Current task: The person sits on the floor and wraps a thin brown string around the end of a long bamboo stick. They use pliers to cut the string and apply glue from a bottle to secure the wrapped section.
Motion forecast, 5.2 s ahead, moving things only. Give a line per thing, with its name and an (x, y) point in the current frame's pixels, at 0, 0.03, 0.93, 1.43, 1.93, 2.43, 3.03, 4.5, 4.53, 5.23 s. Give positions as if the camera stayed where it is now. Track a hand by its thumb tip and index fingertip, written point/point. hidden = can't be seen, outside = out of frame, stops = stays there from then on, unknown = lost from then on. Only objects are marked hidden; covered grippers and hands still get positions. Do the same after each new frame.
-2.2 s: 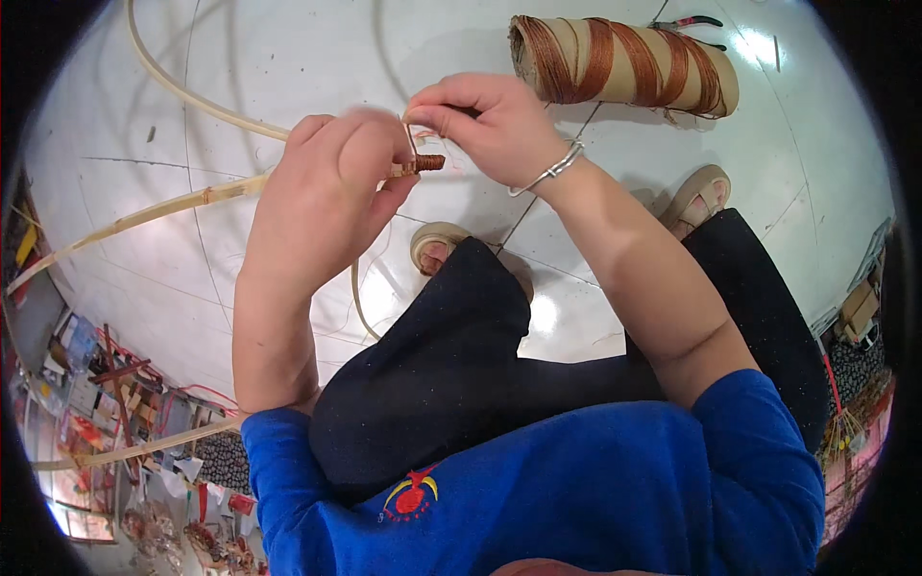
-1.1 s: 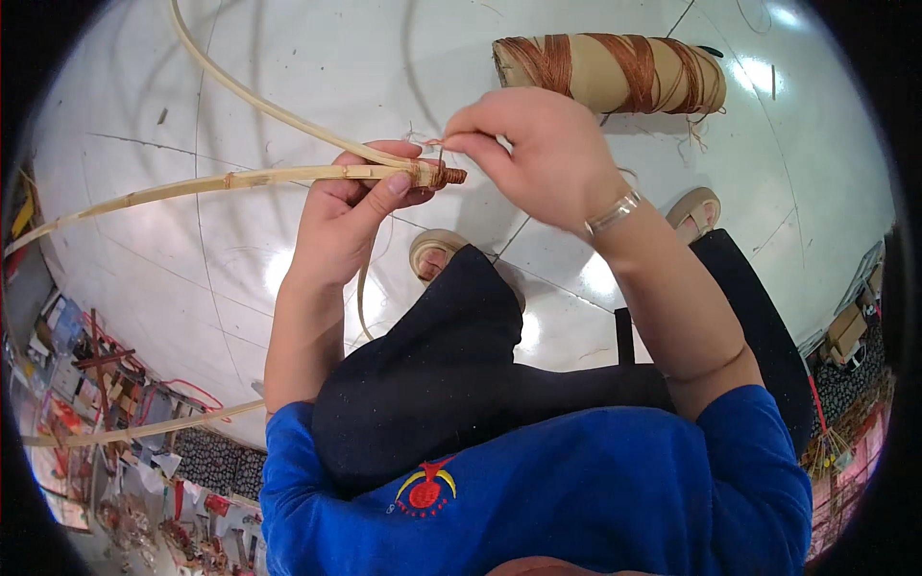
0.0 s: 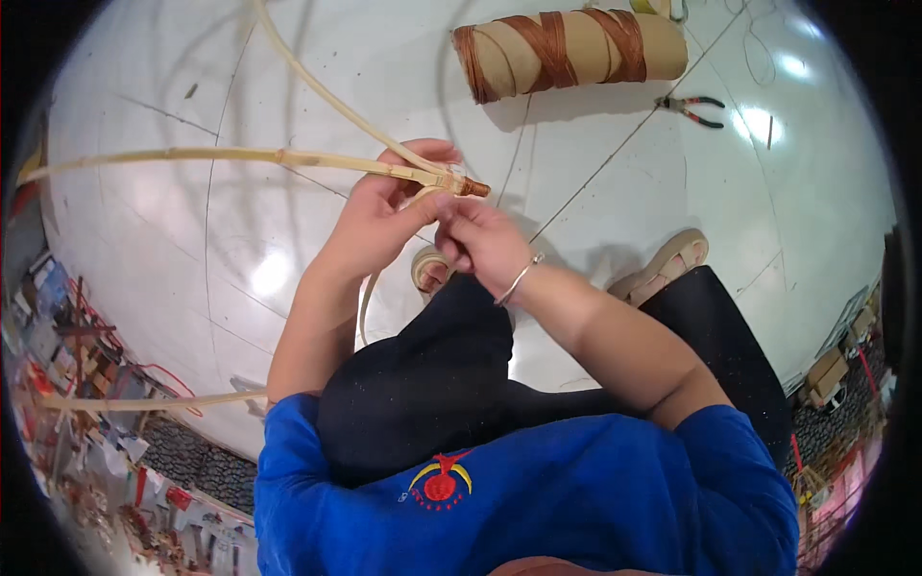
curved bamboo strip frame: (281, 156) (281, 155) (315, 135) (294, 138) (291, 135) (287, 142) (282, 146) (280, 156) stops
thin brown string: (460, 192) (461, 191) (476, 195) (466, 196) (479, 197) (459, 197) (470, 157) (472, 162) (471, 163) (466, 178)
cardboard spool of brown string: (569, 52) (569, 52) (569, 52) (569, 52) (569, 52) (569, 52) (569, 52) (569, 52) (569, 52) (509, 43)
left hand: (446, 197)/(445, 151) (447, 196)/(446, 149) (457, 200)/(476, 180) (456, 195)/(473, 175) (451, 185)/(465, 159) (440, 188)/(456, 161) (439, 189)/(452, 162) (463, 201)/(454, 168) (463, 203)/(454, 169) (438, 187)/(454, 173)
right hand: (442, 210)/(429, 223) (437, 218)/(424, 233) (497, 179)/(455, 163) (498, 186)/(450, 149) (470, 267)/(468, 243) (458, 223)/(441, 208) (489, 140)/(484, 134) (483, 140)/(476, 139) (480, 141)/(474, 141) (483, 173)/(485, 169)

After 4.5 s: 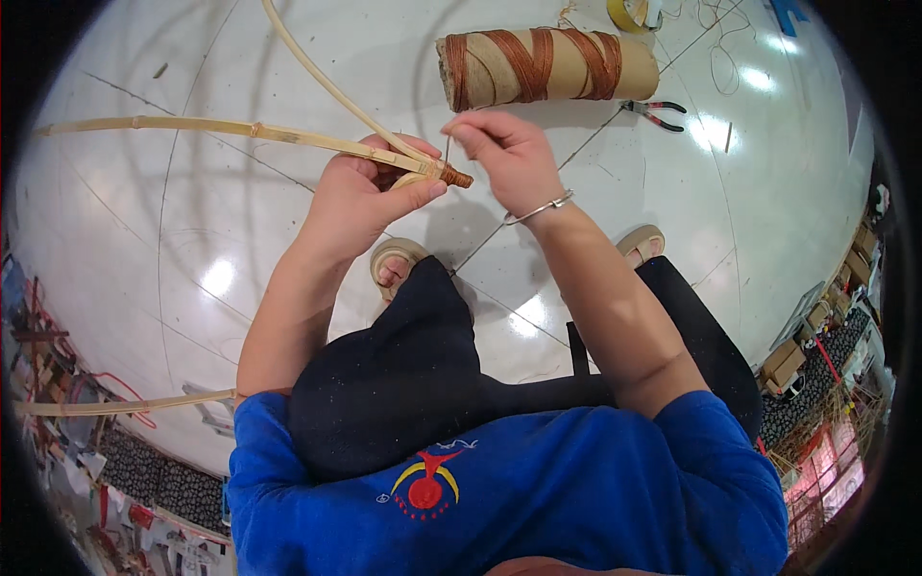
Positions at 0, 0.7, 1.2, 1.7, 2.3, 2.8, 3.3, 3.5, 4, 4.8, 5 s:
thin brown string: (447, 151) (447, 162) (423, 203) (449, 146) (445, 152) (422, 204) (433, 176) (413, 200) (434, 170) (440, 141) (430, 152)
cardboard spool of brown string: (547, 66) (497, 39) (445, 13) (401, 7) (368, 0) hidden hidden hidden hidden (526, 13) (524, 15)
left hand: (442, 187)/(432, 154) (419, 169)/(434, 158) (416, 157)/(431, 150) (421, 165)/(430, 151) (438, 192)/(431, 161) (416, 159)/(424, 151) (415, 153)/(432, 142) (413, 158)/(426, 143) (415, 163)/(422, 149) (419, 165)/(424, 148) (418, 171)/(423, 148)
right hand: (458, 129)/(451, 130) (466, 157)/(466, 154) (446, 246)/(432, 234) (472, 127)/(467, 122) (460, 128)/(452, 126) (433, 239)/(431, 237) (419, 199)/(413, 202) (415, 241)/(411, 233) (440, 148)/(428, 153) (459, 121)/(458, 117) (440, 135)/(433, 137)

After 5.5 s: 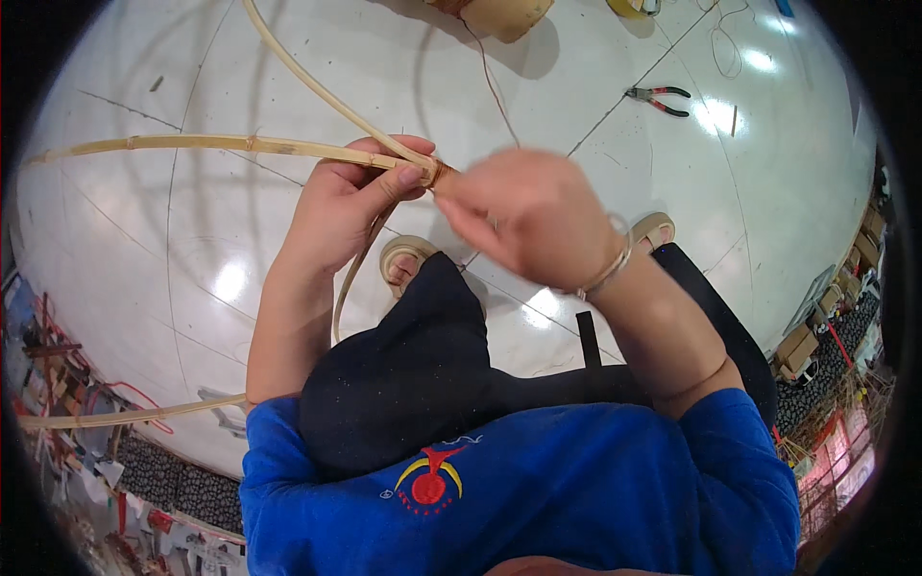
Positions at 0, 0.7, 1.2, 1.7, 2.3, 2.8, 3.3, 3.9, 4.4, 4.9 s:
thin brown string: (439, 173) (446, 154) (436, 168) (439, 142) (440, 138) (460, 197) (448, 152) (433, 164) (440, 134) (422, 163)
cardboard spool of brown string: (493, 13) (497, 14) (486, 15) (478, 56) (549, 34) (597, 57) (599, 44) (587, 76) stops
left hand: (414, 164)/(428, 148) (425, 168)/(428, 146) (416, 155)/(430, 139) (417, 154)/(427, 141) (415, 158)/(422, 145) (422, 167)/(425, 144) (415, 165)/(422, 142) (419, 169)/(420, 147) (407, 152)/(418, 139) (405, 149)/(418, 129)
right hand: (457, 204)/(453, 199) (463, 138)/(454, 142) (438, 188)/(432, 184) (470, 132)/(458, 131) (473, 127)/(477, 132) (520, 217)/(509, 212) (478, 144)/(471, 138) (426, 138)/(416, 141) (470, 127)/(473, 124) (407, 208)/(401, 211)

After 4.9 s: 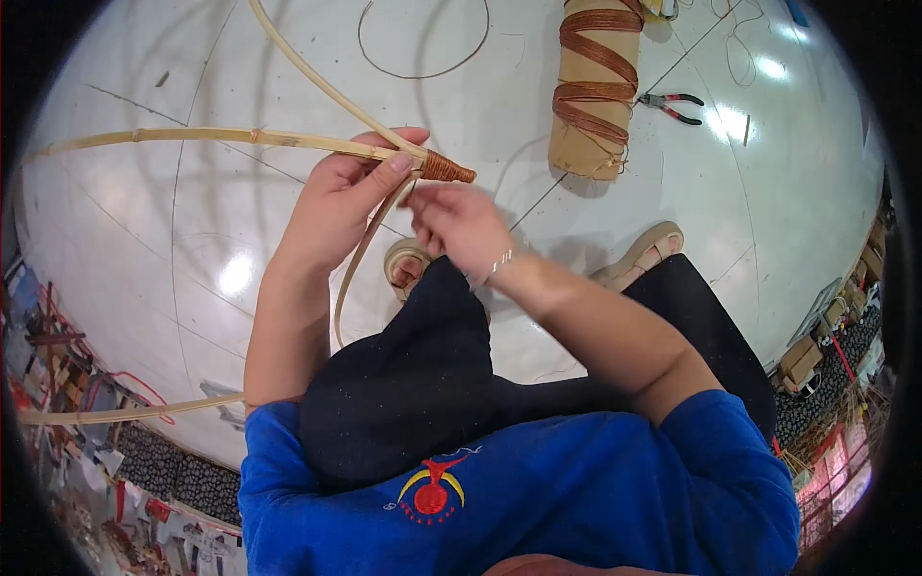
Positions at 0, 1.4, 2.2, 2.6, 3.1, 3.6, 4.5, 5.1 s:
thin brown string: (426, 167) (433, 159) (435, 161) (435, 161) (430, 144) (417, 148) stops
cardboard spool of brown string: (596, 82) (596, 82) (596, 82) (596, 82) (622, 74) (625, 90) (602, 122) (586, 148)
left hand: (409, 155)/(422, 134) (396, 142)/(418, 132) (401, 143)/(424, 131) (403, 140)/(423, 129) (407, 143)/(426, 133) (413, 166)/(413, 131) (388, 145)/(401, 131) (401, 166)/(400, 141)
right hand: (411, 212)/(405, 215) (435, 144)/(424, 149) (438, 137)/(429, 139) (420, 176)/(415, 195) (451, 115)/(447, 105) (428, 129)/(420, 133) (419, 183)/(422, 177) (418, 122)/(419, 119)

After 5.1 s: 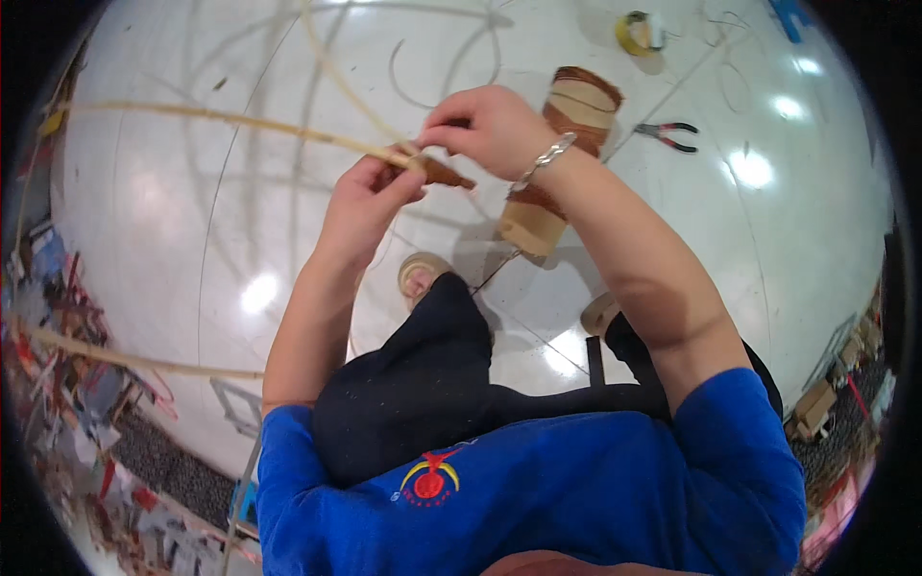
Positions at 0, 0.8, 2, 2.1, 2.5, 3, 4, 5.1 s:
thin brown string: (425, 163) (448, 139) (448, 139) (448, 139) (448, 139) (448, 139) (435, 166) (434, 191)
cardboard spool of brown string: (565, 158) (584, 189) stops
red and black pliers: (664, 132) (667, 142) (510, 150) (507, 147) (512, 145) (539, 116) hidden (488, 162)
right hand: (429, 139)/(431, 138) (682, 166)/(677, 132) (542, 199)/(521, 185) (541, 195)/(523, 183) (551, 179)/(529, 169) (555, 151)/(552, 122) (449, 154)/(441, 148) (446, 232)/(460, 214)

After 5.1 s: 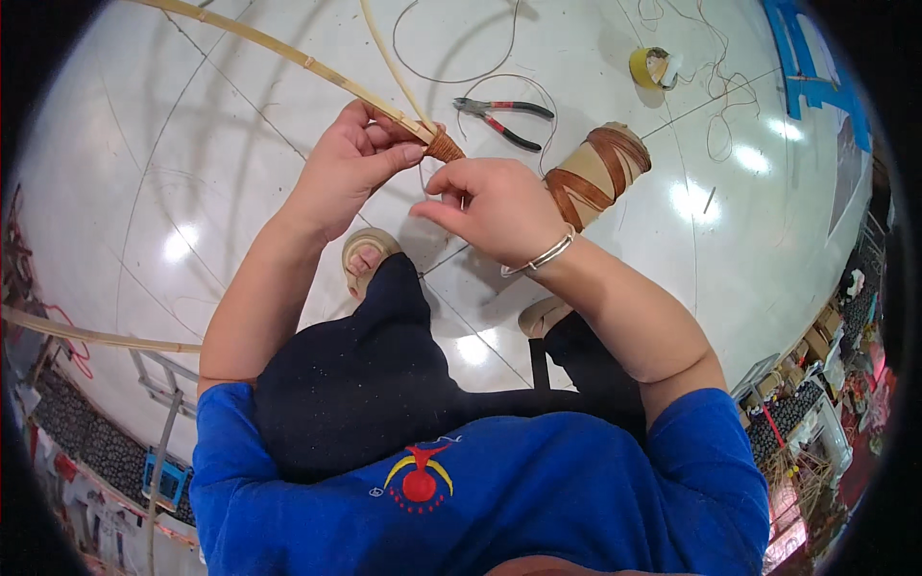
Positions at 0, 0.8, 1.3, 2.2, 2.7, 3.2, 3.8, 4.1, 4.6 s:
curved bamboo strip frame: (308, 62) (314, 57) (315, 58) (350, 79) (354, 81) (360, 84) (323, 69) (301, 61) (300, 65)
thin brown string: (424, 167) (420, 143) (432, 137) (430, 143) (431, 150) (431, 146) (443, 128) (440, 133) (451, 125)
left hand: (416, 146)/(411, 115) (427, 154)/(392, 131) (428, 154)/(391, 128) (429, 151)/(407, 119) (429, 152)/(406, 119) (427, 151)/(388, 128) (422, 138)/(410, 106) stops
right hand: (425, 214)/(442, 197) (437, 124)/(430, 119) (446, 121)/(435, 117) (464, 145)/(486, 145) (441, 126)/(438, 127) (454, 131)/(461, 128) (464, 129)/(458, 122) (455, 130)/(453, 120) (470, 126)/(459, 110)

